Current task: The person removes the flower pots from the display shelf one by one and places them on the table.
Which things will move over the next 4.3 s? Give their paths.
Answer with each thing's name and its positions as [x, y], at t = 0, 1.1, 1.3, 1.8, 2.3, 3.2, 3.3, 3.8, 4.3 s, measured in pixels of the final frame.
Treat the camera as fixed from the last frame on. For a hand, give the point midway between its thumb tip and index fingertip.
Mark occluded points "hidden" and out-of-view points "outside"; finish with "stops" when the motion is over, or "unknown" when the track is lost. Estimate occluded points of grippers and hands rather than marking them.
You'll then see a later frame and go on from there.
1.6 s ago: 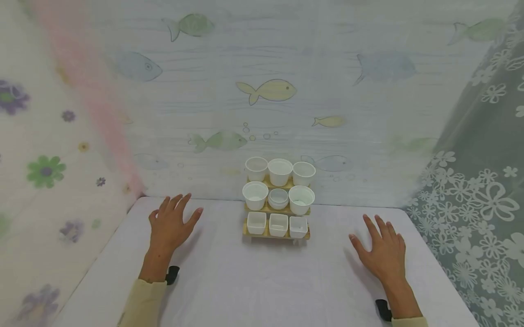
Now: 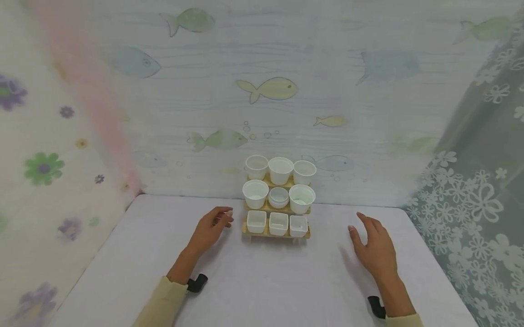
left hand: [230, 212] [244, 220] stops
right hand: [352, 220] [344, 211] [341, 207] [335, 199] [330, 190] [313, 171] [311, 171] [305, 172] [304, 177]

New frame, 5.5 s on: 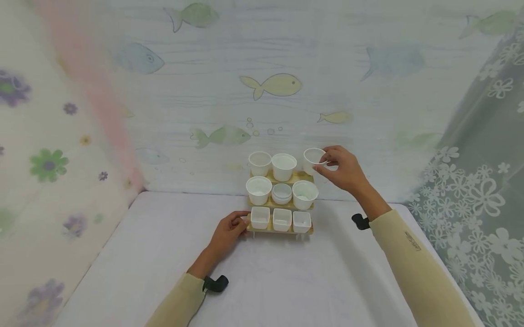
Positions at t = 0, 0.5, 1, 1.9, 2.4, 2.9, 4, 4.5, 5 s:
small white plastic pot: [314, 160] [316, 161] [317, 167] [314, 176] [307, 187] [301, 196] [280, 214] [272, 220] [264, 227]
right hand: [315, 166] [319, 167] [320, 176] [318, 185] [311, 196] [305, 205] [285, 224] [276, 231] [269, 239]

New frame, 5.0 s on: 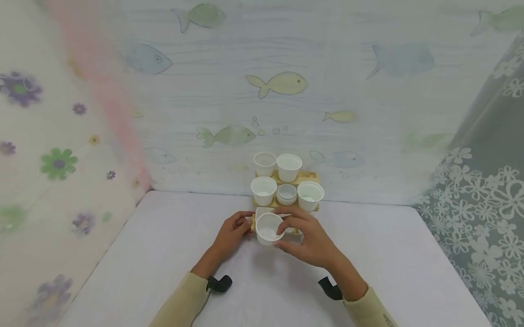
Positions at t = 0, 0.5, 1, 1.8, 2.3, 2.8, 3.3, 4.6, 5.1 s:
small white plastic pot: [269, 229] [265, 236] [263, 245] [261, 263] stops
right hand: [274, 241] [270, 248] [268, 255] [269, 273] [268, 275] [267, 275] [266, 273] [273, 258] [277, 250]

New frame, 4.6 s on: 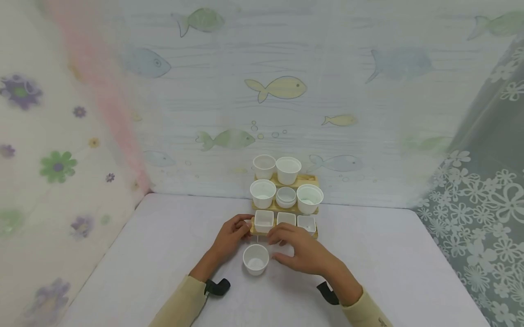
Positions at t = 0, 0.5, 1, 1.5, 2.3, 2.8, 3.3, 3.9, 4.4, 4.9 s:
right hand: [268, 250] [272, 242] [278, 232] [280, 222] [289, 188] [295, 174] [293, 176] [291, 176] [293, 174] [296, 175]

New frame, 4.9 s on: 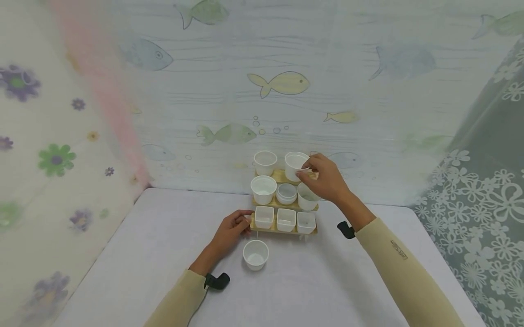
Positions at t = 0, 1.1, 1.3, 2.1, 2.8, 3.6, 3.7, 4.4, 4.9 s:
round white plastic pot: [296, 165] [295, 172] [295, 179] [300, 193] [297, 205] [303, 225] [303, 227] [299, 231] [293, 232]
left hand: [250, 216] [250, 216] [250, 216] [250, 216] [250, 216] [250, 227] [250, 228] [250, 224] [250, 220]
right hand: [298, 173] [296, 186] [297, 192] [301, 208] [298, 219] [305, 239] [306, 241] [302, 246] [298, 249]

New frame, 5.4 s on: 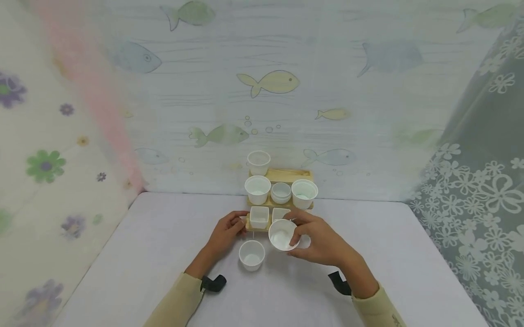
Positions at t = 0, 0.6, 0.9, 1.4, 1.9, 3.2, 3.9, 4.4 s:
round white plastic pot: [283, 234] [282, 239] [281, 242] [280, 252] stops
right hand: [290, 251] [288, 255] [287, 258] [288, 267] [289, 268] [287, 268] [291, 255] [289, 244]

